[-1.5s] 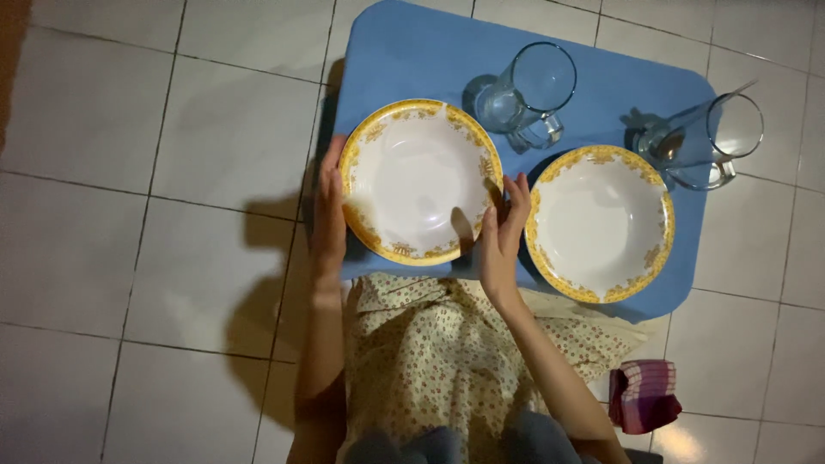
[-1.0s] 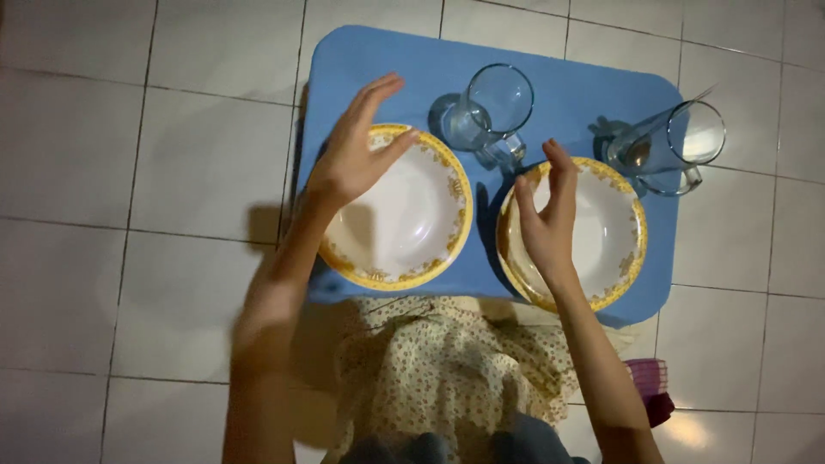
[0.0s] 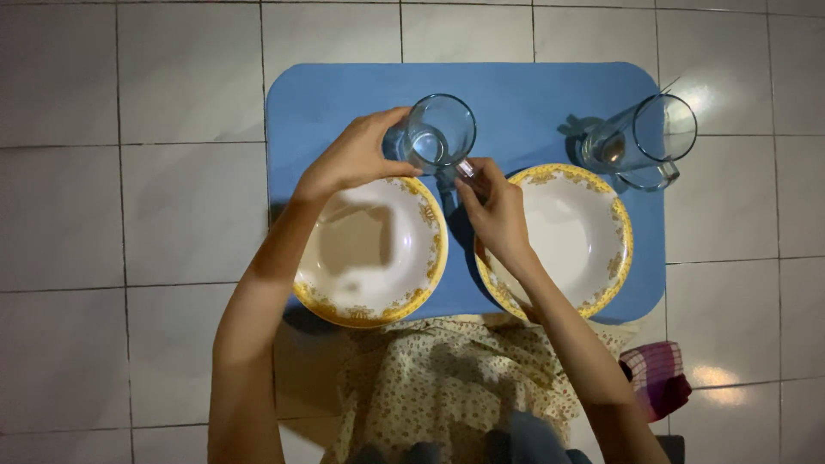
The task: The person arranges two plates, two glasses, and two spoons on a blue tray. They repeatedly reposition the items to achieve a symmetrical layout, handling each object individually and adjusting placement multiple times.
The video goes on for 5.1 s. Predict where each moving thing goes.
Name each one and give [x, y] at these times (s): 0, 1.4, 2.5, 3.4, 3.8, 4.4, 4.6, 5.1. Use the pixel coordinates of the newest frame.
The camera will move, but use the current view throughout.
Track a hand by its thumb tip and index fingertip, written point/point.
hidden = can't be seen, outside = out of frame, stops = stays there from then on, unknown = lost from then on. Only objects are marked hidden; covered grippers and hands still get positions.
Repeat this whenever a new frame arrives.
left hand: [418, 178]/[419, 112] [620, 171]/[615, 112] [617, 188]/[621, 120] [471, 187]/[458, 184] [469, 187]/[459, 187] [508, 224]/[499, 217] [594, 177]/[584, 157] [641, 116]/[638, 96]
right hand: [455, 182]/[459, 165] [641, 187]/[661, 168] [642, 194]/[661, 174] [643, 194]/[656, 176] [643, 193]/[655, 175] [719, 190]/[735, 170] [721, 144]/[734, 131] [677, 101]/[682, 81]

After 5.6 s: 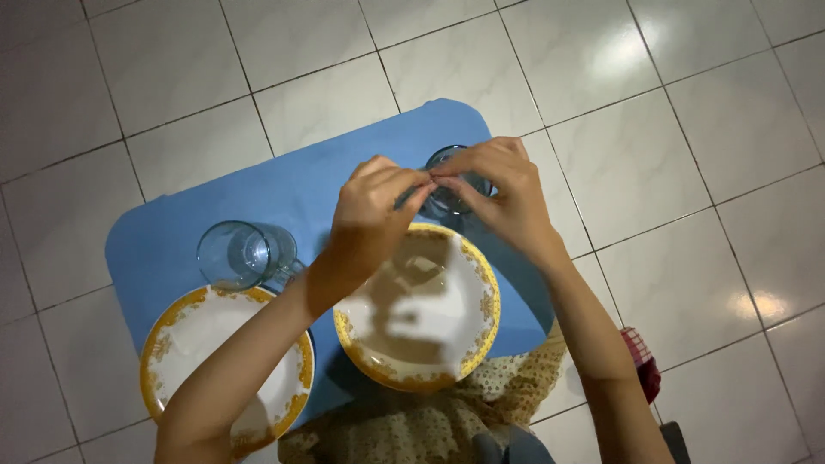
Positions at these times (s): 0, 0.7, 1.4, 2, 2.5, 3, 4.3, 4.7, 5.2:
metal spoon: hidden [412, 302] [359, 374] [346, 351] [378, 321] [368, 321] [355, 315] [328, 340] [316, 354]
metal spoon: hidden [421, 281] [430, 325] [501, 296] [545, 276] [523, 267] [508, 271] stops
left hand: [431, 190]/[431, 182] [406, 352]/[420, 332] [345, 408]/[346, 395] [299, 378]/[294, 372] [328, 355]/[318, 349] [332, 365]/[323, 370] [332, 363]/[327, 366] [319, 397]/[319, 401] [329, 404]/[328, 407]
right hand: [435, 180]/[435, 175] [438, 338]/[425, 334] [458, 378]/[453, 390] [560, 323]/[583, 314] [577, 332]/[586, 333] [540, 321]/[547, 310] [513, 329]/[511, 326] [352, 394]/[340, 388] [322, 420]/[314, 410]

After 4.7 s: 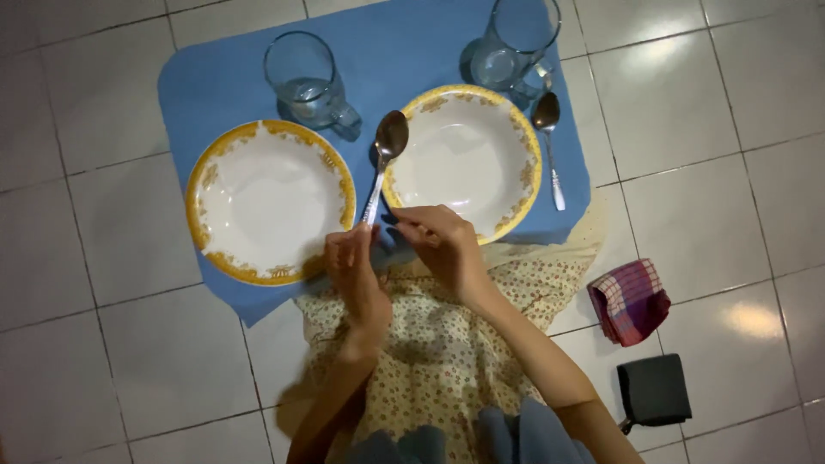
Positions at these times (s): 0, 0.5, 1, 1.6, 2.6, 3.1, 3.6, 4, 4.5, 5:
metal spoon: [382, 169] [367, 189] [367, 195] [365, 197] [370, 188] stops
left hand: [368, 221]/[365, 232] [368, 249]/[365, 255] [367, 249]/[359, 246] [386, 266]/[372, 238] [378, 252]/[378, 237] [381, 252]/[380, 233] [382, 253]/[379, 235] [385, 250]/[381, 230] [392, 254]/[385, 232] [359, 237]/[351, 226]
right hand: [399, 223]/[391, 209] [366, 249]/[360, 237] [367, 250]/[362, 234] [374, 251]/[364, 228] [394, 257]/[376, 237] [396, 254]/[378, 231] [395, 255]/[376, 232] [391, 252]/[372, 229] [372, 142]/[378, 106] [357, 127]/[363, 96]

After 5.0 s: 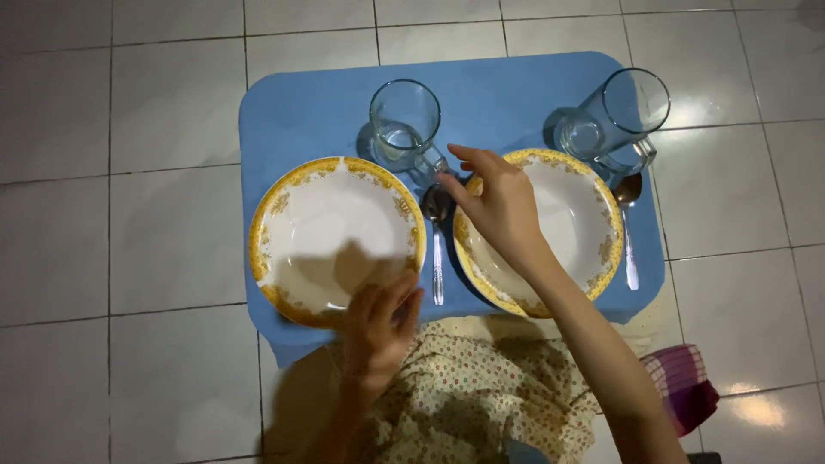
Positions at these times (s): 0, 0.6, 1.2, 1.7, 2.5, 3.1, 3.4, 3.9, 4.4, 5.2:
clear glass mug: [614, 115] [614, 115] [614, 115] [614, 115] [614, 115] [614, 115] [614, 115] [614, 115] [614, 115] [596, 122]
left hand: [423, 294]/[416, 281] [392, 184]/[370, 110] [397, 174]/[377, 114] [389, 188]/[362, 137] [448, 273]/[436, 248] [449, 272]/[437, 247] [447, 274]/[438, 247] [445, 273]/[436, 245] [467, 268]/[463, 237] [601, 166]/[601, 83]
right hand: [440, 182]/[450, 151] [434, 179]/[435, 152] [441, 169]/[437, 142] [455, 237]/[450, 215] [439, 309]/[430, 294] [446, 310]/[435, 297] [448, 308]/[436, 295] [447, 306]/[437, 298] [490, 321]/[481, 304] [625, 176]/[656, 144]

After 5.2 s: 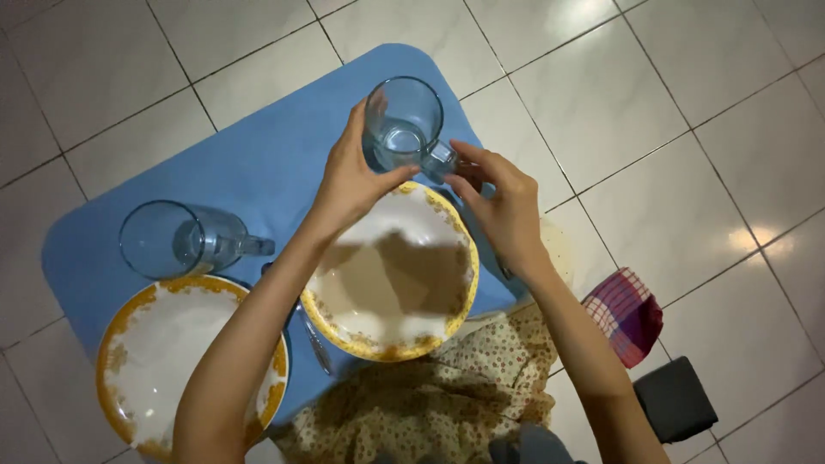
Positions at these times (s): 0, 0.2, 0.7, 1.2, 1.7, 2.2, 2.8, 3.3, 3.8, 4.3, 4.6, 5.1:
clear glass mug: [404, 124] [398, 123] [385, 126] [386, 132] stops
left hand: [421, 173]/[377, 90] [421, 170]/[372, 95] [413, 166]/[358, 98] [443, 246]/[439, 210] [495, 244]/[479, 222] [495, 244]/[482, 225] [419, 320]/[421, 296] [359, 359]/[322, 335] [363, 359]/[312, 329] outside [146, 422]/[113, 413] [175, 453]/[132, 430]
right hand: [441, 180]/[450, 141] [440, 172]/[444, 138] [435, 165]/[435, 134] [494, 237]/[491, 220] [509, 268]/[497, 247] [512, 272]/[498, 248] [510, 283]/[509, 264] [463, 301]/[476, 262] [460, 306]/[480, 265] [324, 411]/[304, 365] [287, 387]/[289, 334] [354, 385]/[331, 372]

